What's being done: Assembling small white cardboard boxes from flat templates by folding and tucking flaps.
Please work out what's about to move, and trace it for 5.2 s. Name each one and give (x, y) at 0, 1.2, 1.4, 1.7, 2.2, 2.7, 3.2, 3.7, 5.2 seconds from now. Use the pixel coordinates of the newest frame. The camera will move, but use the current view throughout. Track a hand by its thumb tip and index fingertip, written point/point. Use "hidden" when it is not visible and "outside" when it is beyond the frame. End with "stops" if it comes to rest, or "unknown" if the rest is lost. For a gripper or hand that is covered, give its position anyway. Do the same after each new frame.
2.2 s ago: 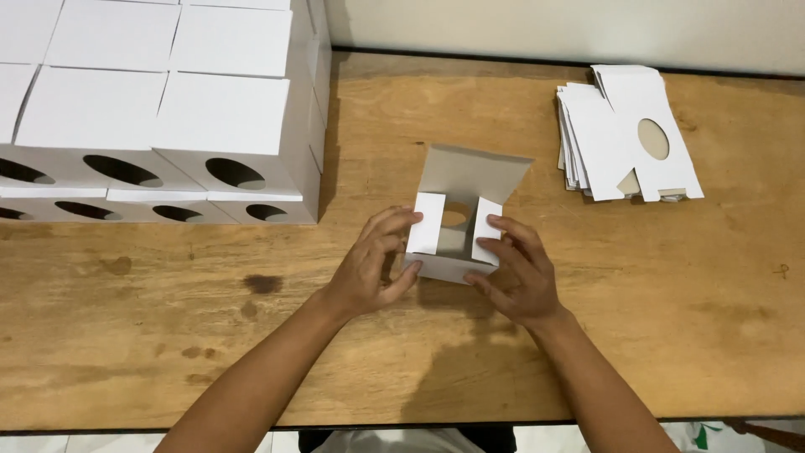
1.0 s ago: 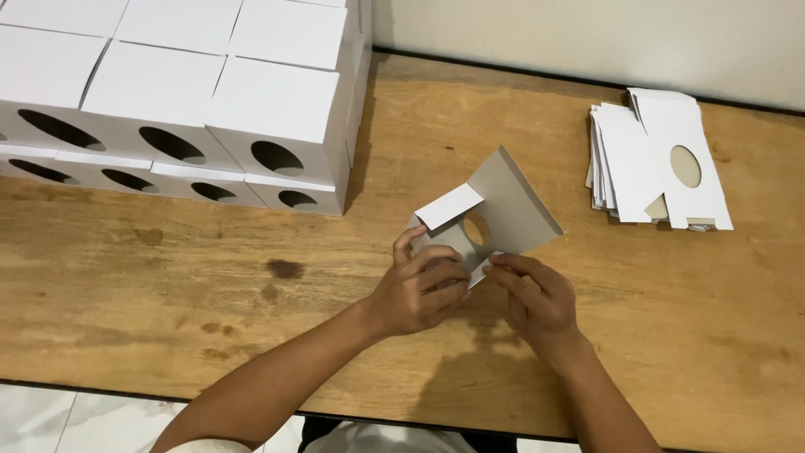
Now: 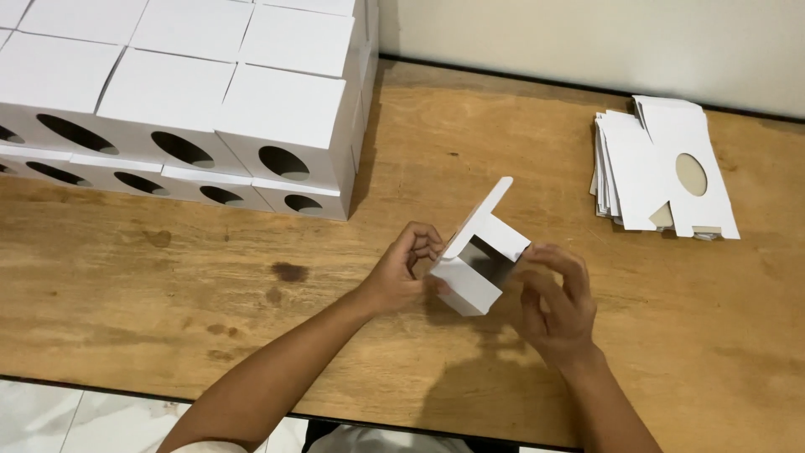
white cardboard box with oval window: (478, 258) (474, 250) (476, 243) (475, 243) (482, 284) (476, 290) (478, 279) (491, 281) (494, 259)
left hand: (454, 289)/(438, 241) (455, 275)/(451, 280) (438, 248)/(431, 252) (435, 247)/(438, 212) (445, 351)/(473, 278) (444, 331)/(463, 268) (452, 334)/(463, 265) (456, 326)/(474, 257) (459, 285)/(465, 254)
right hand: (516, 276)/(509, 273) (506, 279)/(496, 286) (519, 269)/(508, 277) (514, 283)/(502, 265) (501, 317)/(488, 304) (533, 322)/(488, 282) (520, 294)/(513, 264) (540, 272)/(533, 264) (486, 293)/(491, 279)

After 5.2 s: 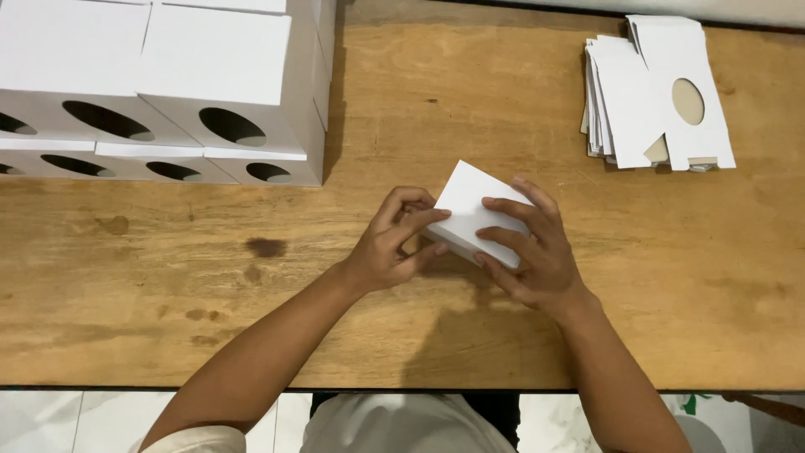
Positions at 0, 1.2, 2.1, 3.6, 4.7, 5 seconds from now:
white cardboard box with oval window: (481, 216) (472, 229) (471, 229) (462, 191) outside outside
left hand: (445, 247)/(450, 213) (450, 279)/(448, 201) (431, 268)/(449, 216) (423, 214)/(431, 187) outside outside
right hand: (475, 253)/(479, 238) (482, 265)/(473, 256) (463, 279)/(455, 262) (492, 229)/(495, 202) outside outside

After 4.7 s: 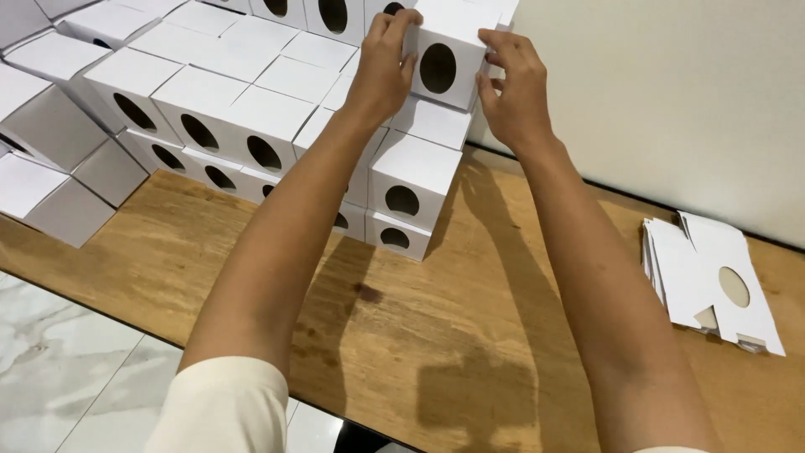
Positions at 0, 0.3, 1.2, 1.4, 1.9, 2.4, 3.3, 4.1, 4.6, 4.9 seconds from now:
white cardboard box with oval window: (448, 53) (451, 54) (494, 78) stops
white cardboard box template with oval window: (714, 279) (714, 279) (714, 279) (716, 277) (706, 271) (638, 252) (616, 272) (590, 263) (622, 258) (622, 271)
left hand: (408, 56)/(422, 26) (424, 72)/(423, 15) (647, 348)/(661, 305) (637, 350)/(655, 310) (647, 321)/(642, 286) (602, 286)/(609, 266) (601, 254)/(625, 254) (575, 246)/(613, 257) (580, 240)/(601, 251) (596, 249)/(603, 261)
right hand: (480, 75)/(478, 37) (480, 91)/(490, 37) (660, 316)/(689, 300) (660, 313)/(681, 299) (690, 319)/(696, 301) (650, 322)/(660, 300) (633, 339)/(658, 287) (643, 326)/(657, 298) (640, 316)/(672, 315) (670, 316)/(705, 310)

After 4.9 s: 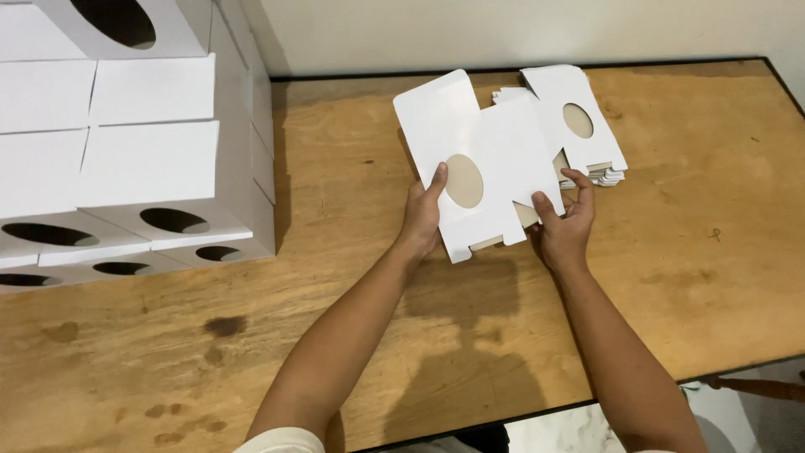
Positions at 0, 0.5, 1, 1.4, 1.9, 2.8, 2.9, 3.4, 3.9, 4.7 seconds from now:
white cardboard box template with oval window: (483, 166) (483, 166) (479, 162) (487, 169) (486, 168) (495, 78) (475, 67) (455, 50) (555, 47) (462, 76)
left hand: (445, 160)/(460, 166) (447, 162)/(459, 171) (458, 171)/(456, 167) (466, 178)/(463, 168) (425, 163)/(459, 151) (491, 216)/(454, 66) (481, 206)/(432, 50) (425, 176)/(451, 94) (491, 245)/(443, 88) (421, 143)/(386, 69)
right hand: (535, 195)/(563, 175) (554, 187)/(557, 170) (538, 196)/(550, 181) (544, 196)/(564, 174) (535, 221)/(546, 168) (590, 126)/(599, 42) (570, 123)/(566, 38) (494, 138)/(505, 96) (517, 124)/(528, 96) (517, 188)/(547, 195)

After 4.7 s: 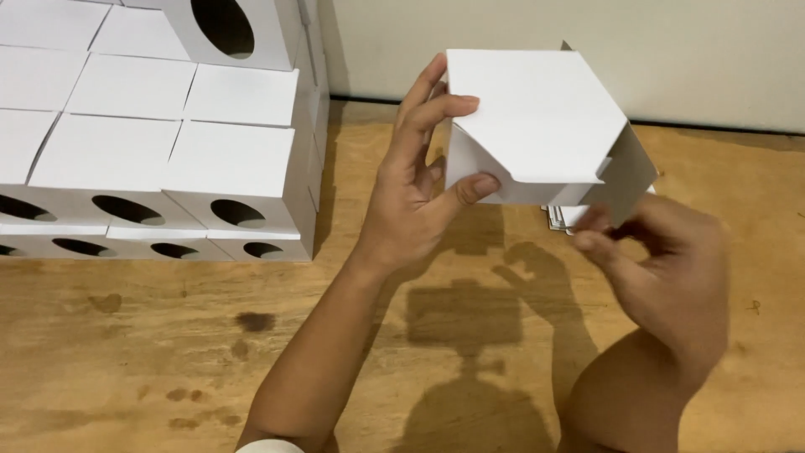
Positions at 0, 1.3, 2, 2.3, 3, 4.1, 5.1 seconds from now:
white cardboard box template with oval window: (535, 126) (504, 163) (525, 156) (541, 154) (569, 150) (575, 149) (533, 151)
left hand: (493, 181)/(472, 113) (457, 150)/(451, 95) (493, 177)/(490, 128) (502, 198)/(510, 148) (500, 185)/(485, 173) (551, 228)/(496, 153) (534, 220)/(521, 147)
right hand: (570, 233)/(598, 244) (578, 276)/(562, 197) (548, 184)/(602, 145) (562, 172)/(718, 128) (626, 182)/(633, 188) (594, 186)/(659, 152) (551, 231)/(578, 204)

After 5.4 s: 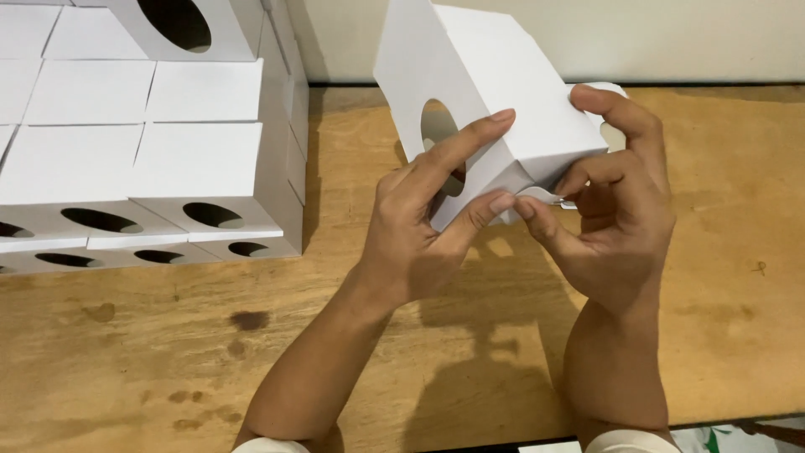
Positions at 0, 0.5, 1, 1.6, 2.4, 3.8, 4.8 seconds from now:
white cardboard box template with oval window: (493, 113) (479, 107) (486, 116) (509, 116) (518, 98) (528, 144) (483, 252)
left hand: (510, 194)/(498, 122) (504, 188)/(504, 124) (500, 189)/(489, 108) (480, 181)/(449, 92) (499, 196)/(447, 95) (477, 224)/(480, 142) (444, 251)/(460, 222)
right hand: (525, 195)/(563, 191) (517, 188)/(564, 178) (548, 195)/(581, 160) (563, 197)/(604, 99) (559, 188)/(611, 117) (579, 176)/(649, 119) (518, 258)/(520, 242)

